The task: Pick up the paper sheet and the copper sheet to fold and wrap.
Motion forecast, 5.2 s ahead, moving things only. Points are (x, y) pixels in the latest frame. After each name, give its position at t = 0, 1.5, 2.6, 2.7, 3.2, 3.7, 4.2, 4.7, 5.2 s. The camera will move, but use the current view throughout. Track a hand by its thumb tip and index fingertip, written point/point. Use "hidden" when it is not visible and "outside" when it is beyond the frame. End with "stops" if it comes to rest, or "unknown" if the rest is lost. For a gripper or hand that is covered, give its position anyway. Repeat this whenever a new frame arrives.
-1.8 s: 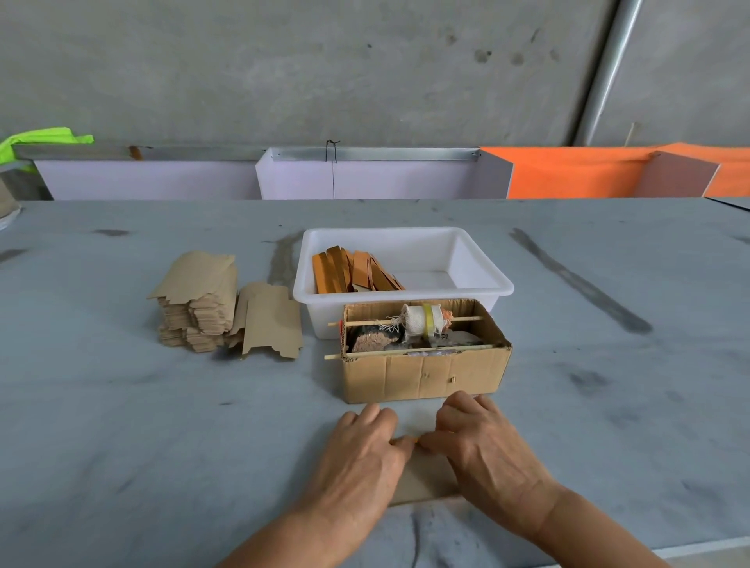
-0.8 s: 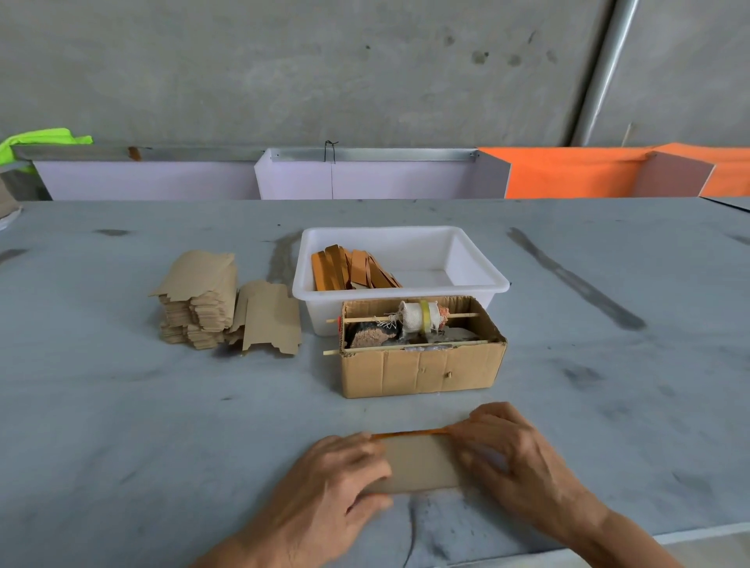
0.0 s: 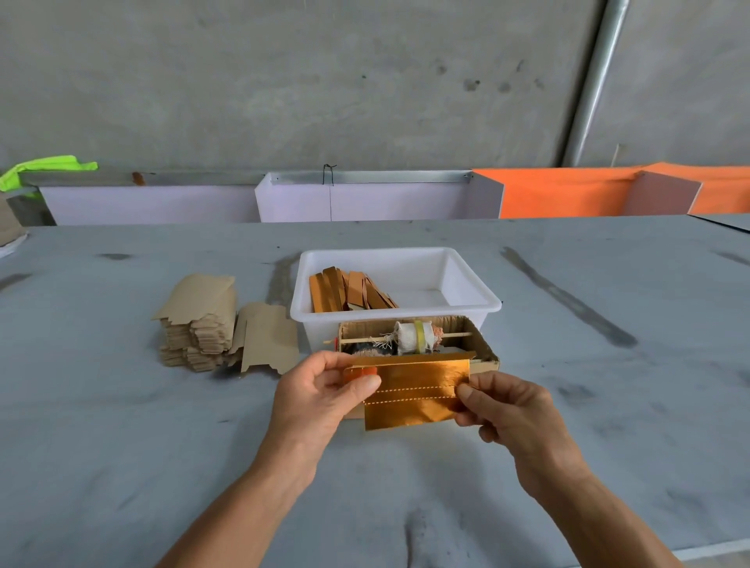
copper foil card sheet with brown paper back: (412, 391) (388, 358) (393, 373) (394, 369) (407, 363) (414, 374) (412, 401) (407, 408) (397, 400)
left hand: (381, 381)/(365, 367) (367, 379)/(362, 374) (394, 388)/(361, 366) (387, 380)/(361, 363) (361, 362)/(371, 361) (395, 389)/(401, 374) (387, 373)/(387, 386) (405, 418)/(396, 391) (396, 415)/(396, 390)
right hand: (458, 388)/(452, 396) (427, 372)/(424, 381) (403, 385)/(414, 377) (415, 379)/(419, 379) (447, 374)/(448, 380) (435, 378)/(416, 382) (418, 390)/(404, 396) (407, 405)/(391, 407) (397, 424)/(394, 421)

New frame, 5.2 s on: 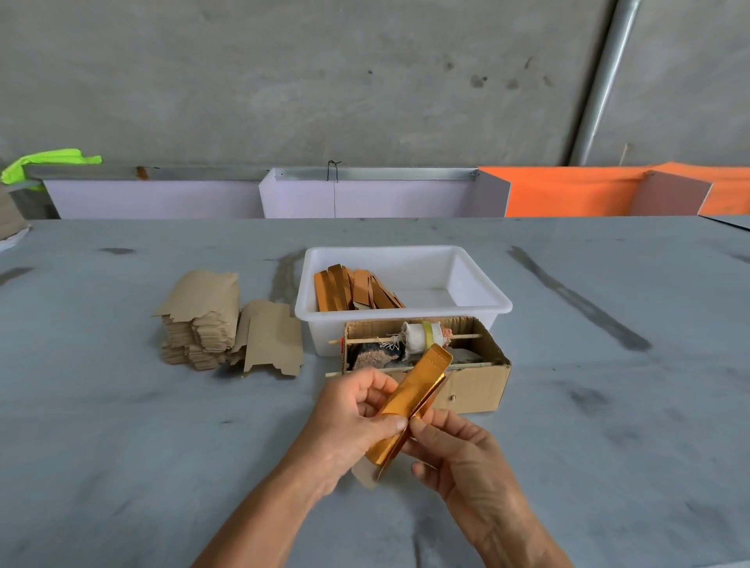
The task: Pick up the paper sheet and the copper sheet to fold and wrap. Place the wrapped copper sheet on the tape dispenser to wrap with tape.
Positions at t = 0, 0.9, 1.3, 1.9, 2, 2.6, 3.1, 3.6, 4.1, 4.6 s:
copper foil card sheet with brown paper back: (407, 406) (412, 380) (361, 349) (356, 341) (355, 341) (361, 343) (360, 346) (387, 336) stops
left hand: (404, 422)/(405, 395) (400, 397)/(391, 386) (349, 361)/(344, 355) (345, 351)/(335, 343) (345, 351)/(335, 342) (349, 352)/(340, 343) (353, 356)/(344, 354) (381, 347)/(373, 345) stops
right hand: (406, 431)/(403, 429) (418, 394)/(424, 395) (459, 346)/(448, 343) (441, 352)/(449, 353) (440, 353)/(447, 349) (441, 357)/(449, 346) (443, 356)/(446, 343) (441, 345)/(451, 326) (441, 357)/(461, 348) (440, 379)/(465, 370)

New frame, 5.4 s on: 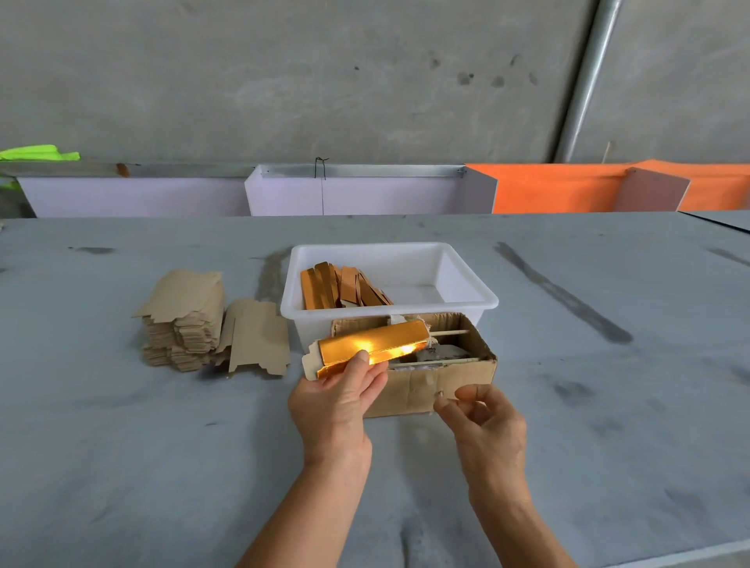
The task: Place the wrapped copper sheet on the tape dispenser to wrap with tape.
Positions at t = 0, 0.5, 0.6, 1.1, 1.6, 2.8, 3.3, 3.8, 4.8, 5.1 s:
copper foil card sheet with brown paper back: (370, 347) (382, 368) (382, 369) (380, 369) (379, 371) (381, 378) (377, 391) (375, 401) (398, 388) (408, 400)
left hand: (367, 354)/(356, 346) (375, 376)/(370, 370) (375, 377)/(370, 372) (372, 380)/(366, 368) (372, 380)/(370, 372) (377, 383)/(373, 375) (384, 380)/(368, 380) (383, 390)/(367, 395) (401, 378)/(378, 374) (408, 390)/(380, 379)
right hand: (434, 398)/(450, 398) (407, 381)/(424, 387) (399, 379)/(415, 385) (393, 385)/(396, 386) (392, 389)/(389, 373) (393, 396)/(384, 372) (387, 411)/(369, 385) (381, 426)/(413, 366) (404, 410)/(421, 375) (408, 414)/(413, 396)

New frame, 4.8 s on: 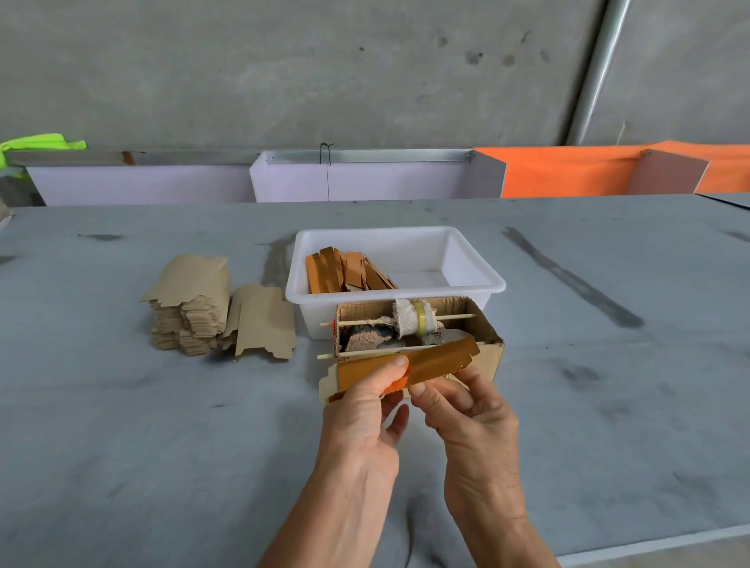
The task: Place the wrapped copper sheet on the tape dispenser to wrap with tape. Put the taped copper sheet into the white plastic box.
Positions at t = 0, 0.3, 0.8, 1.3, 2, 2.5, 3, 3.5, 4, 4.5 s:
copper foil card sheet with brown paper back: (403, 369) (413, 381) (417, 380) (409, 380) (429, 373) (383, 291) (331, 248) (326, 260) (326, 268) (326, 268)
left hand: (406, 359)/(383, 356) (413, 372)/(385, 361) (404, 369)/(397, 369) (396, 386)/(388, 385) (390, 384)/(386, 386) (355, 319)/(360, 325) (314, 261)/(312, 275) (287, 272)/(300, 269) (211, 304)/(233, 282) (208, 323)/(229, 302)
right hand: (409, 391)/(426, 357) (413, 395)/(418, 377) (418, 379)/(429, 379) (429, 367)/(430, 371) (409, 365)/(426, 368) (386, 307)/(384, 309) (349, 265)/(346, 264) (332, 269)/(328, 270) (260, 345)/(258, 326) (264, 345)/(260, 350)

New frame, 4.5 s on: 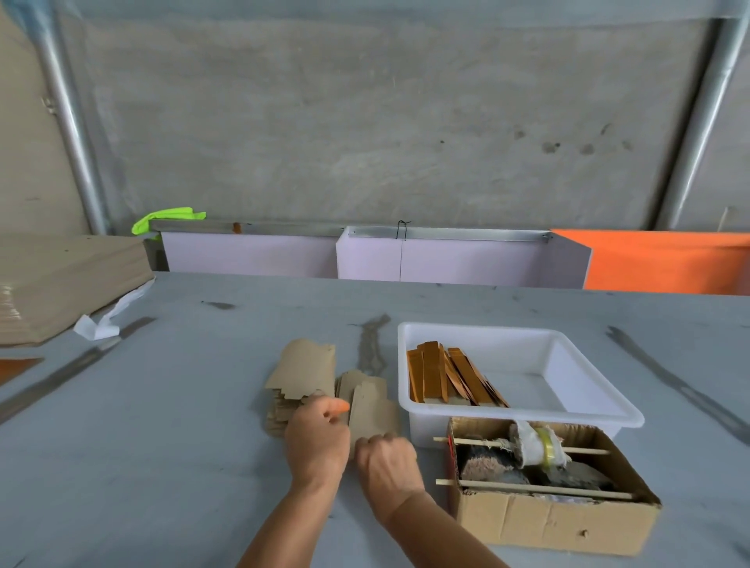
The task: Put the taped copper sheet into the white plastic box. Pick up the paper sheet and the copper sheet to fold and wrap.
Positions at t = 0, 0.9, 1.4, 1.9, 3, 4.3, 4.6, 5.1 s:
copper foil card sheet with brown paper back: (374, 415) (438, 464) (545, 521) outside outside outside stops
left hand: (328, 422)/(347, 401) (392, 425)/(396, 418) (480, 513)/(494, 514) outside outside outside outside outside
right hand: (374, 450)/(368, 453) (460, 452)/(463, 457) (608, 513)/(603, 530) outside outside outside outside/(537, 558) outside

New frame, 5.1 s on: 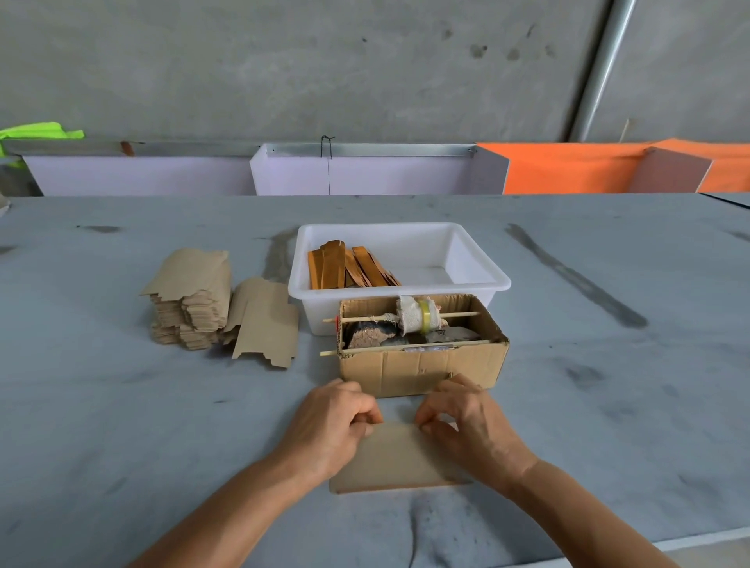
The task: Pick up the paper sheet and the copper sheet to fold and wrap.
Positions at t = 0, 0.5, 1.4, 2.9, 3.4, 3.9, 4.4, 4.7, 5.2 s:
copper foil card sheet with brown paper back: (398, 457) (403, 459) (402, 458) (412, 400) (415, 387) (409, 383) (401, 378) (405, 387) (409, 386)
left hand: (378, 415)/(385, 413) (360, 472)/(358, 483) (381, 455)/(373, 434) (386, 404)/(383, 421) (384, 397)/(384, 408) (382, 399)/(384, 391) (406, 400)/(386, 383) (414, 411)/(404, 402) (389, 393)/(392, 404)
right hand: (429, 418)/(417, 426) (445, 454)/(439, 461) (461, 447)/(433, 440) (458, 407)/(453, 407) (449, 408)/(450, 413) (448, 417)/(471, 405) (435, 405)/(461, 381) (414, 417)/(419, 405) (459, 400)/(444, 401)

